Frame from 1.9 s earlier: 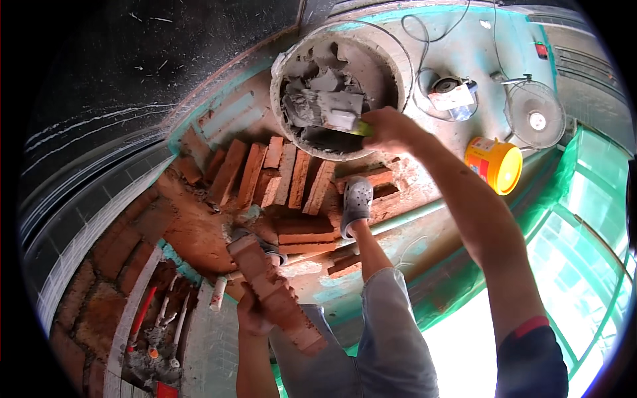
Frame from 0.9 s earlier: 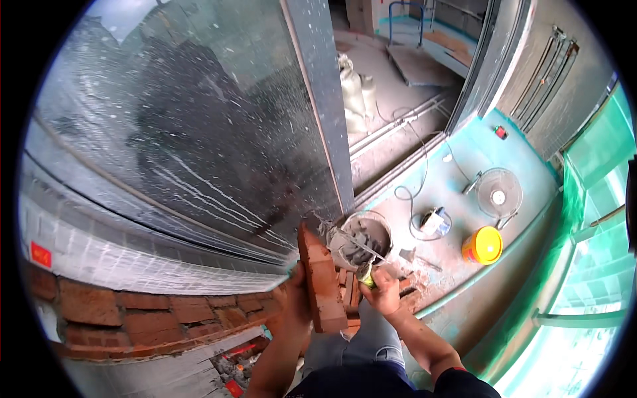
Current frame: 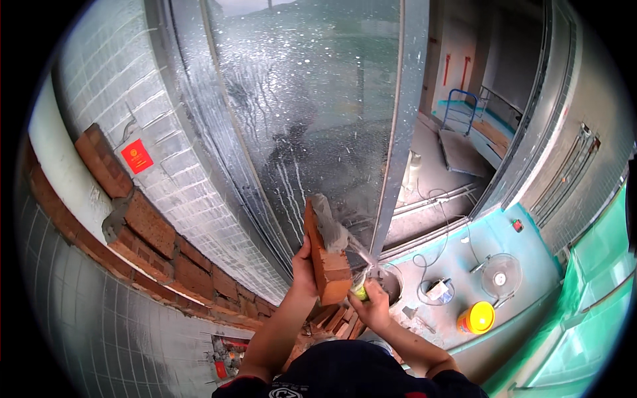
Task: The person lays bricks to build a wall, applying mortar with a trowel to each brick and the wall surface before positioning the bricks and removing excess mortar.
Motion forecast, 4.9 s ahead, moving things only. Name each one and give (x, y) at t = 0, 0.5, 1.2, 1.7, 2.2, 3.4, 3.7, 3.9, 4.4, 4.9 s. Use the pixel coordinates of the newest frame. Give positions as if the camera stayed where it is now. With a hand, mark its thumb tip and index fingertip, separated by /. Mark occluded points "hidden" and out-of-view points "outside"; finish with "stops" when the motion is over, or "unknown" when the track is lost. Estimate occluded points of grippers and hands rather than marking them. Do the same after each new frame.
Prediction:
brick trowel with yellow-green handle: (356, 255) (370, 252) (263, 295) (228, 265) (315, 210) (234, 235) (229, 236) (261, 250) (281, 267) (258, 277)
red clay brick: (326, 254) (275, 244) (265, 231) (265, 216) (262, 265) (162, 295) (94, 239) (71, 202) (83, 189) (88, 188)
left hand: (304, 237)/(328, 240) (259, 237)/(271, 228) (245, 248)/(259, 228) (263, 261)/(271, 244) (240, 256)/(267, 252) (160, 331)/(134, 317) (63, 250)/(62, 247) (44, 194)/(43, 199) (67, 165)/(60, 177) (73, 166)/(65, 178)
right hand: (350, 294)/(357, 283) (368, 300)/(373, 285) (305, 317)/(320, 329) (244, 295)/(278, 307) (331, 280)/(328, 270) (220, 279)/(220, 274) (211, 293)/(207, 276) (243, 304)/(241, 290) (268, 315)/(268, 306) (259, 325)/(262, 319)

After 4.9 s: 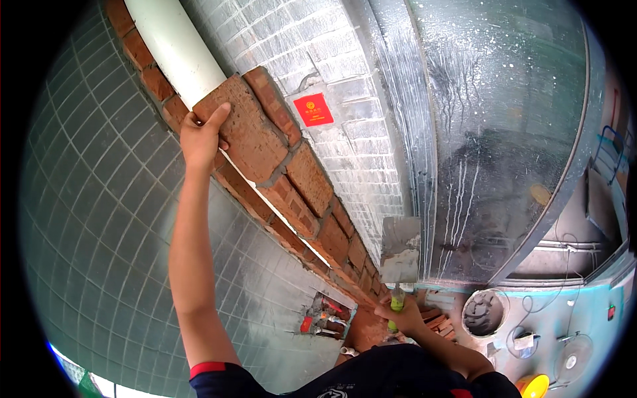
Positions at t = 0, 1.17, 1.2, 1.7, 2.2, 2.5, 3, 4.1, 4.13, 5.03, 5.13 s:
brick trowel with yellow-green handle: (400, 265) (295, 242) (294, 240) (300, 218) (298, 212) (295, 217) (297, 216) (323, 181) (322, 183) (318, 204) (319, 191)
right hand: (379, 310)/(383, 305) (338, 264)/(334, 247) (339, 261)/(332, 242) (345, 245)/(337, 222) (347, 245)/(343, 219) (345, 249)/(339, 228) (346, 250)/(342, 228) (311, 227)/(314, 222) (310, 231)/(313, 226) (305, 257)/(306, 257) (307, 236)/(307, 238)

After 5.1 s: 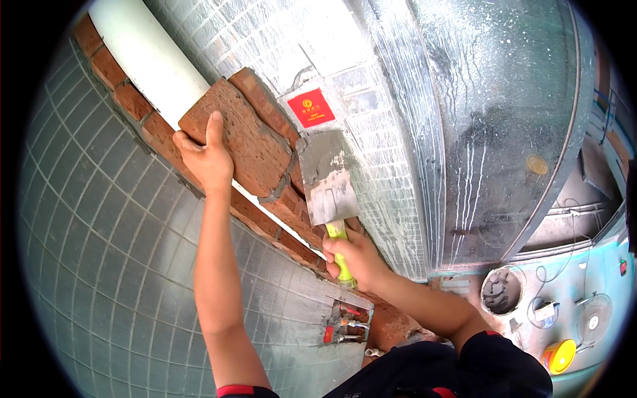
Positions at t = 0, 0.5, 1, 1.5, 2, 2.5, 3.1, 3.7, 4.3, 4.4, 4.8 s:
brick trowel with yellow-green handle: (330, 197) (316, 186) (292, 93) (314, 99) (363, 131) (462, 268) (507, 301) (500, 294) (452, 282) (427, 249) (271, 64)
left hand: (216, 111)/(200, 128) (216, 112)/(201, 128) (220, 113)/(201, 125) (222, 113)/(203, 126) (223, 116)/(202, 124) (282, 235)/(252, 228) (349, 396)/(342, 397) (367, 397)/(363, 397) (369, 365)/(367, 366) (366, 359)/(365, 360) (361, 329)/(360, 331)
right hand: (326, 248)/(326, 250) (313, 228)/(313, 234) (301, 162)/(307, 164) (326, 163)/(333, 168) (377, 201)/(377, 205) (463, 301)/(462, 300) (499, 314)/(500, 315) (494, 308)/(494, 308) (470, 308)/(466, 309) (452, 294)/(447, 288) (287, 138)/(302, 124)

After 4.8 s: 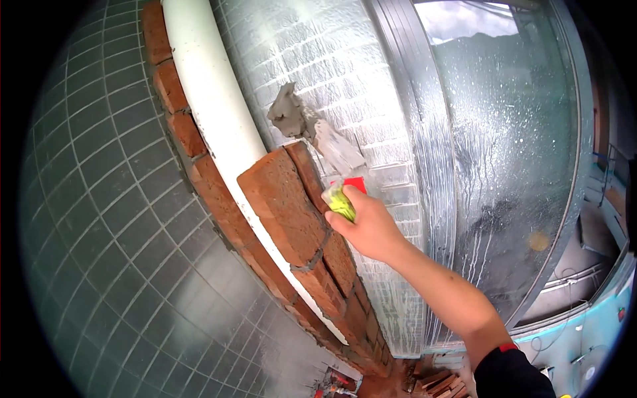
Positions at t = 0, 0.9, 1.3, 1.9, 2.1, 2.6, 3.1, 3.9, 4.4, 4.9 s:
brick trowel with yellow-green handle: (328, 147) (332, 167) (342, 169) (316, 187) (346, 213) hidden hidden (460, 365) (347, 191) (308, 177)
left hand: (350, 396)/(349, 397) (353, 381)/(352, 386) (355, 379)/(354, 385) (359, 378)/(358, 385) (356, 382)/(355, 389) outside outside outside outside (353, 391)/(352, 390)
right hand: (333, 219)/(345, 208) (358, 230)/(360, 211) (372, 236)/(375, 216) (348, 248)/(348, 220) (378, 274)/(381, 249) outside/(474, 394) (487, 388)/(489, 388) (461, 387)/(459, 382) (363, 261)/(367, 250) (343, 233)/(343, 213)

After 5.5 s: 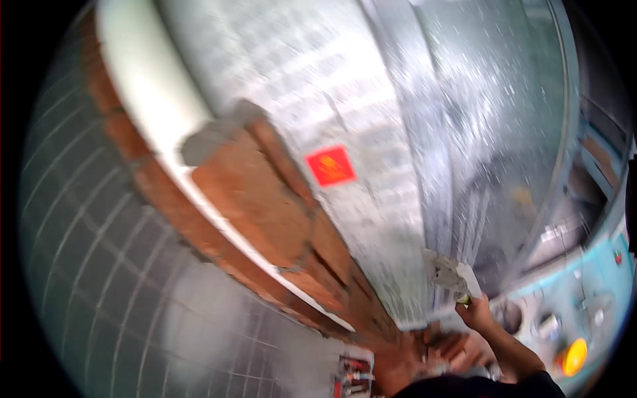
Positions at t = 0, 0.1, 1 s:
brick trowel with yellow-green handle: (456, 279) (481, 306) (515, 367)
left hand: (375, 387)/(375, 390) outside (420, 386)/(415, 384)
right hand: (461, 305)/(459, 291) (480, 331)/(482, 322) (497, 383)/(497, 383)

